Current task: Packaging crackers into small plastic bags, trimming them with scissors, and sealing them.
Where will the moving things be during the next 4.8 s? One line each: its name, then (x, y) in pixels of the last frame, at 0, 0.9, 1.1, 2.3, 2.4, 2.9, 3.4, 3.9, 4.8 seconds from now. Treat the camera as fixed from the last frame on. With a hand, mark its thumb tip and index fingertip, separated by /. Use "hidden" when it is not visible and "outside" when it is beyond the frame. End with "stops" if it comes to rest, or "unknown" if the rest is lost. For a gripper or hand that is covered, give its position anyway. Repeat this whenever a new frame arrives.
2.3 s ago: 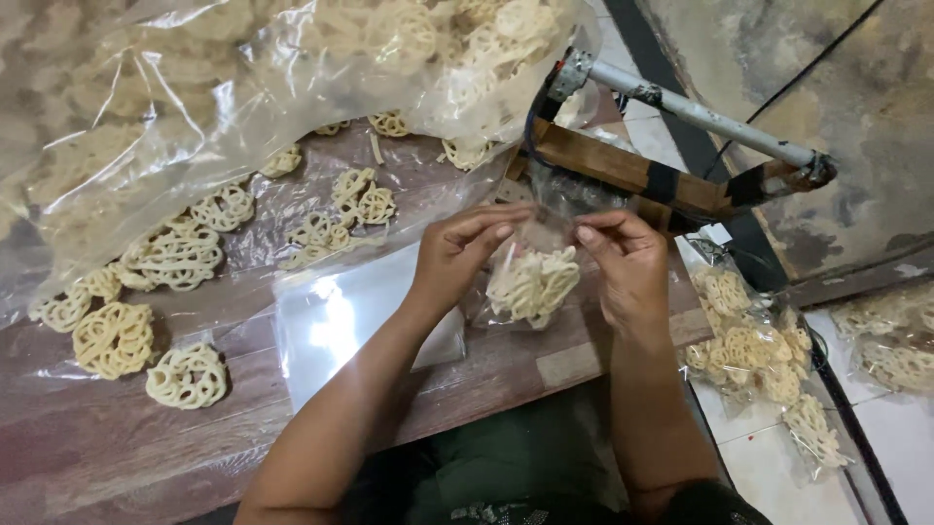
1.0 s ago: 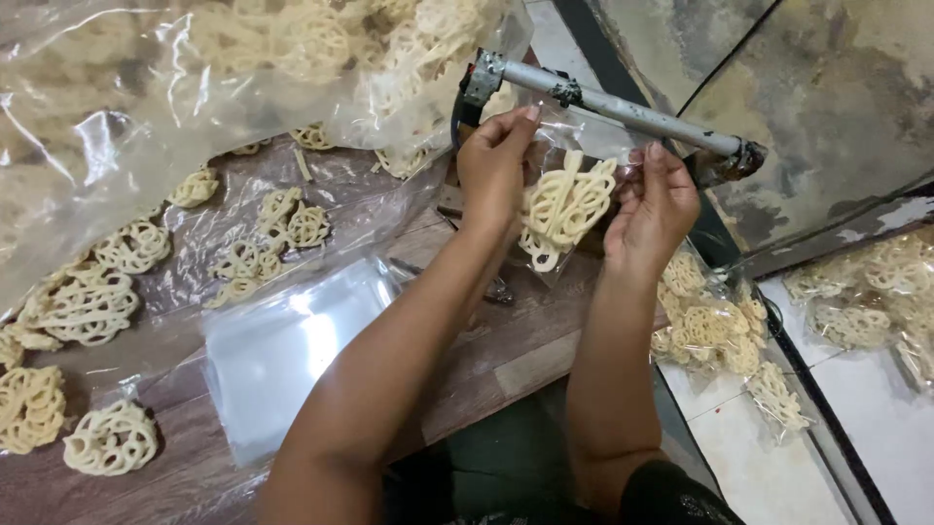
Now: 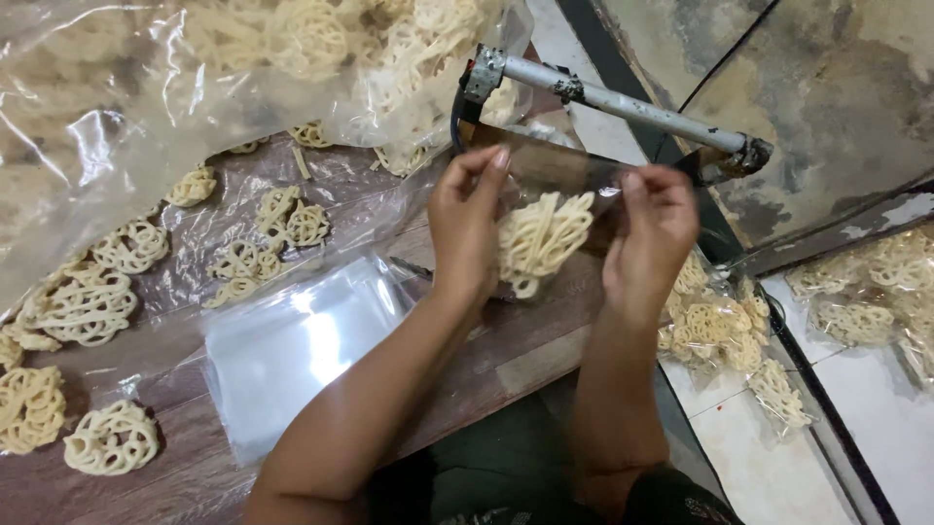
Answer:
small clear plastic cracker bag: (546, 226) (628, 297) (709, 308) hidden hidden hidden hidden hidden hidden
small clear plastic cracker bag: hidden hidden hidden (315, 329) (317, 318) (329, 334) (214, 309) (173, 339) (187, 290)
metal tongs with pink band: (426, 271) (426, 271) (426, 271) (426, 271) (426, 271) (426, 271) (389, 317) (179, 266) (135, 339)
left hand: (511, 162)/(509, 155) (628, 289)/(588, 227) (696, 330)/(662, 273) (313, 282)/(311, 274) (297, 283)/(295, 280) (342, 271)/(319, 274) (198, 307)/(202, 279) (153, 314)/(145, 295) (203, 271)/(186, 241)
right hand: (633, 175)/(644, 173) (622, 307)/(658, 243) (723, 301)/(749, 284) (356, 253)/(332, 241) (371, 228)/(359, 229) (301, 304)/(337, 286) (443, 314)/(439, 233) (304, 244)/(281, 190) (315, 302)/(297, 266)

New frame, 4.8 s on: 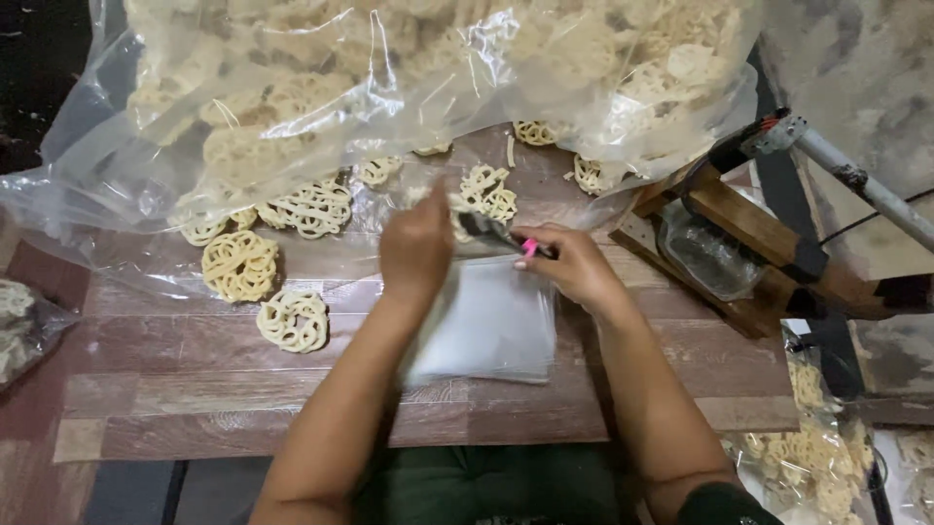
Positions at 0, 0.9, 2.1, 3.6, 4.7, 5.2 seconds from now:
small clear plastic cracker bag: (423, 222) (332, 243) (374, 208) (412, 199) (444, 211) (427, 185)
metal tongs with pink band: (522, 245) (416, 196) (527, 216) (526, 229) (535, 223) (531, 214)
left hand: (440, 211)/(444, 182) (308, 233)/(317, 205) (353, 168)/(370, 147) (465, 197)/(470, 166) (434, 181)/(446, 162) (494, 190)/(496, 167)
right hand: (518, 273)/(512, 237) (437, 208)/(427, 190) (527, 234)/(533, 209) (524, 260)/(514, 218) (537, 247)/(531, 224) (534, 241)/(534, 203)

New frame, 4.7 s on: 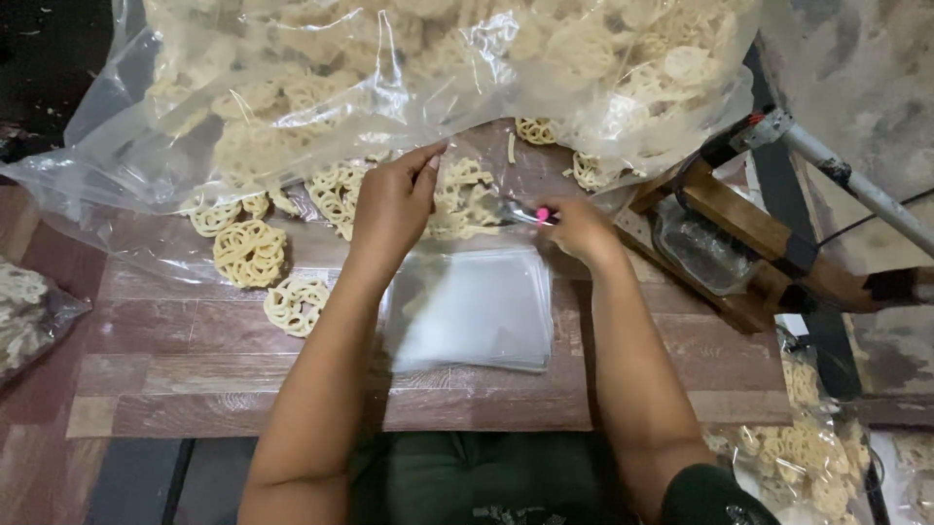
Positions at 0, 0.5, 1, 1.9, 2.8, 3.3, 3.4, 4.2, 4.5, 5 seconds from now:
small clear plastic cracker bag: (445, 197) (429, 172) (459, 182) (608, 267) (672, 279) (697, 270) (726, 262) (771, 253) (775, 253) (742, 298)
metal tongs with pink band: (534, 214) (531, 204) (622, 299) (646, 323) stops
left hand: (436, 167)/(448, 150) (494, 177)/(496, 156) (447, 130)/(464, 114) (629, 236)/(622, 213) (684, 210)/(693, 202) (699, 235)/(713, 229) (719, 225)/(720, 223) (798, 168)/(789, 164) (806, 168)/(797, 170) (765, 268)/(766, 260)
right hand: (536, 237)/(530, 215) (532, 229)/(532, 192) (608, 324)/(646, 273) (665, 227)/(659, 211) (756, 259)/(766, 248) (779, 284)/(786, 279) (811, 275)/(811, 271) (895, 247)/(881, 245) (893, 241)/(882, 243) (778, 256)/(776, 246)

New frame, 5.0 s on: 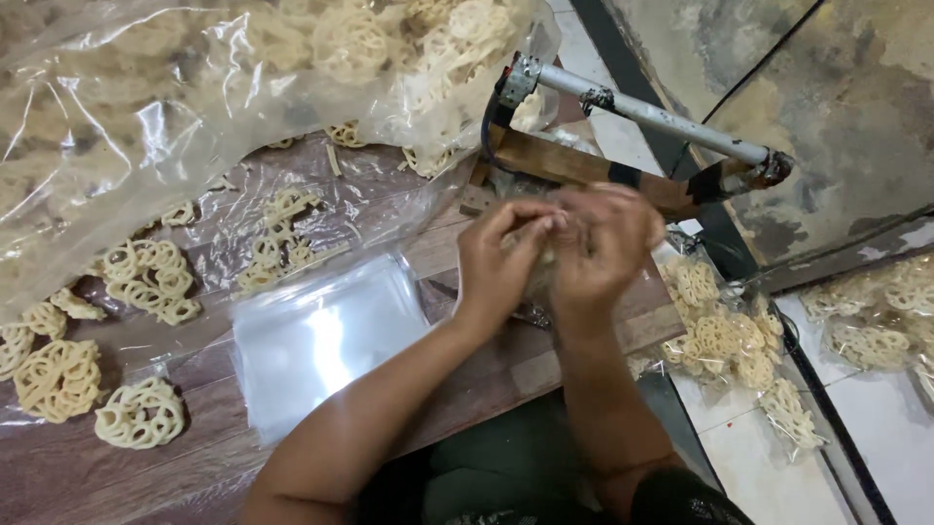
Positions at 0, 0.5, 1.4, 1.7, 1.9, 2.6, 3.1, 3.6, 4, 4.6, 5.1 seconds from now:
small clear plastic cracker bag: (546, 260) (508, 292) (740, 301) hidden hidden hidden hidden hidden hidden hidden hidden
small clear plastic cracker bag: hidden hidden hidden hidden hidden (341, 327) (315, 323) (303, 301) (78, 381) outside (154, 349)
metal tongs with pink band: (514, 309) (514, 309) (514, 309) (514, 309) (491, 281) (350, 254) (349, 242) (308, 268) (255, 288) (166, 388) (203, 339)
round white lattice cracker: (140, 414) (140, 414) (140, 414) (140, 414) (140, 414) (140, 414) (140, 414) (140, 414) (144, 404) (150, 389) (154, 371)
left hand: (556, 223)/(553, 215) (519, 235)/(516, 231) (696, 364)/(669, 302) (560, 313)/(569, 290) (399, 275)/(406, 254) (338, 287)/(330, 283) (236, 277)/(268, 318) (312, 295)/(293, 292) (66, 381)/(45, 363) outside (170, 328)/(143, 296)
right hand: (558, 210)/(563, 196) (514, 231)/(525, 228) (791, 295)/(751, 302) (619, 256)/(633, 253) (488, 306)/(514, 240) (374, 290)/(363, 249) (359, 261)/(366, 238) (313, 275)/(327, 242) (321, 312)/(299, 269) (203, 402)/(215, 362) (245, 344)/(261, 306)

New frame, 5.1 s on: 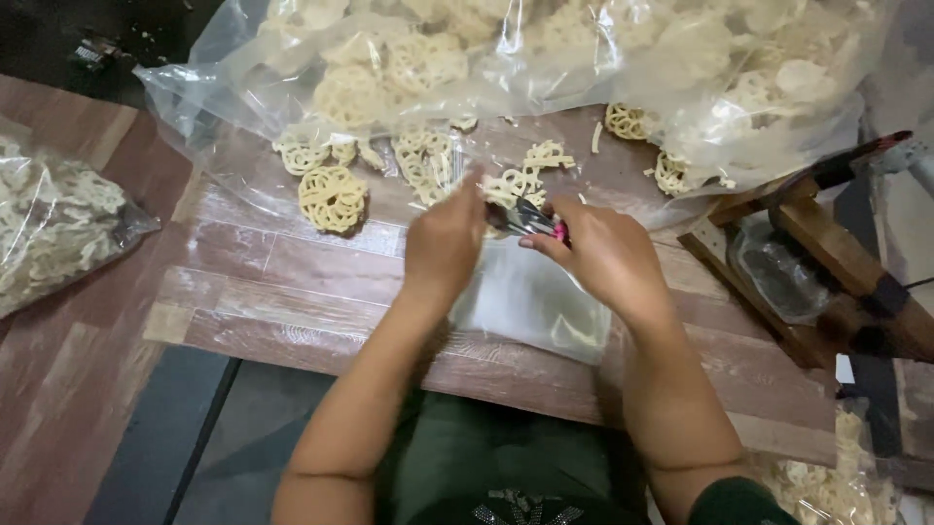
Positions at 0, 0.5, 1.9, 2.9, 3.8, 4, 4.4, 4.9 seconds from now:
small clear plastic cracker bag: (460, 211) (428, 214) (427, 258) (433, 262) (451, 212) (491, 197) (506, 177) (611, 191)
metal tongs with pink band: (543, 225) (491, 169) (421, 171) (402, 165) (602, 251) (596, 255) (685, 275) (674, 317)
round white lattice cracker: (408, 228) (429, 214) (408, 256) (415, 265) (427, 216) (457, 189) (494, 221) (544, 264)
round yellow lattice cracker: (333, 198) (333, 198) (333, 198) (345, 177) (529, 216) (509, 201) (529, 186) (618, 192)
irregular pale lattice cracker: (423, 162) (423, 162) (457, 267) (473, 268) hidden hidden hidden hidden
left hand: (479, 202)/(481, 167) (404, 205)/(416, 190) (454, 263)/(472, 242) (473, 266)/(490, 250) (483, 189)/(494, 172) (555, 232)/(566, 194) (518, 154)/(536, 137) (621, 169)/(639, 125)
right hand: (529, 246)/(545, 223) (492, 181)/(513, 196) (425, 202)/(425, 146) (389, 189)/(418, 163) (587, 276)/(592, 238) (586, 263)/(582, 237) (667, 298)/(685, 267) (613, 270)/(678, 209)

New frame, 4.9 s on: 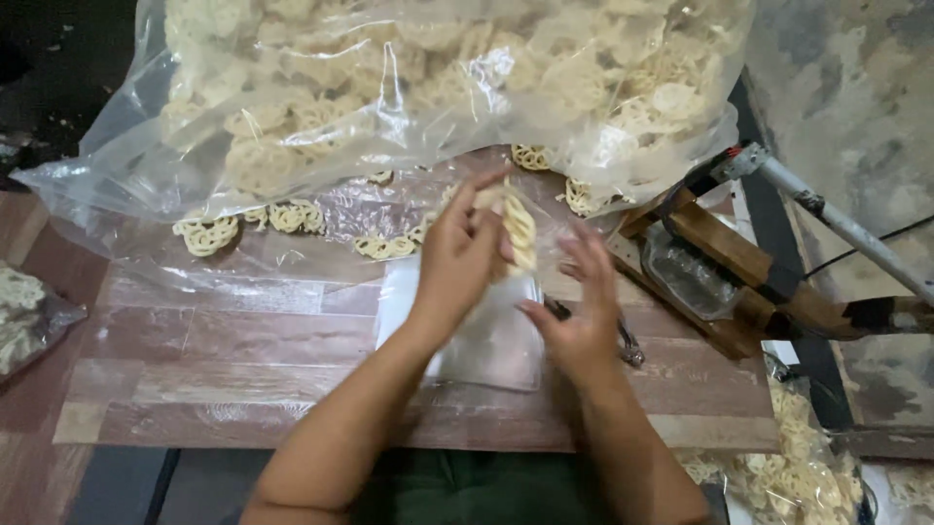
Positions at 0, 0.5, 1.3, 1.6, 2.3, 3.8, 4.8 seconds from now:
small clear plastic cracker bag: (493, 230) (532, 299) (619, 282) (645, 287) (745, 276) (692, 277) hidden
round white lattice cracker: (453, 305) (509, 342) hidden hidden hidden hidden hidden
round yellow lattice cracker: (506, 229) (551, 271) (630, 281) (654, 286) (769, 275) (703, 276) hidden
left hand: (496, 210)/(506, 168) (546, 275)/(545, 233) (614, 230)/(626, 220) (647, 230)/(663, 219) (764, 220)/(756, 221) (640, 226)/(638, 224) (481, 286)/(476, 275)
right hand: (513, 303)/(561, 238) (569, 271)/(579, 265) (695, 258)/(688, 245) (719, 271)/(724, 260) (833, 290)/(828, 283) (869, 326)/(829, 324) (582, 326)/(623, 270)

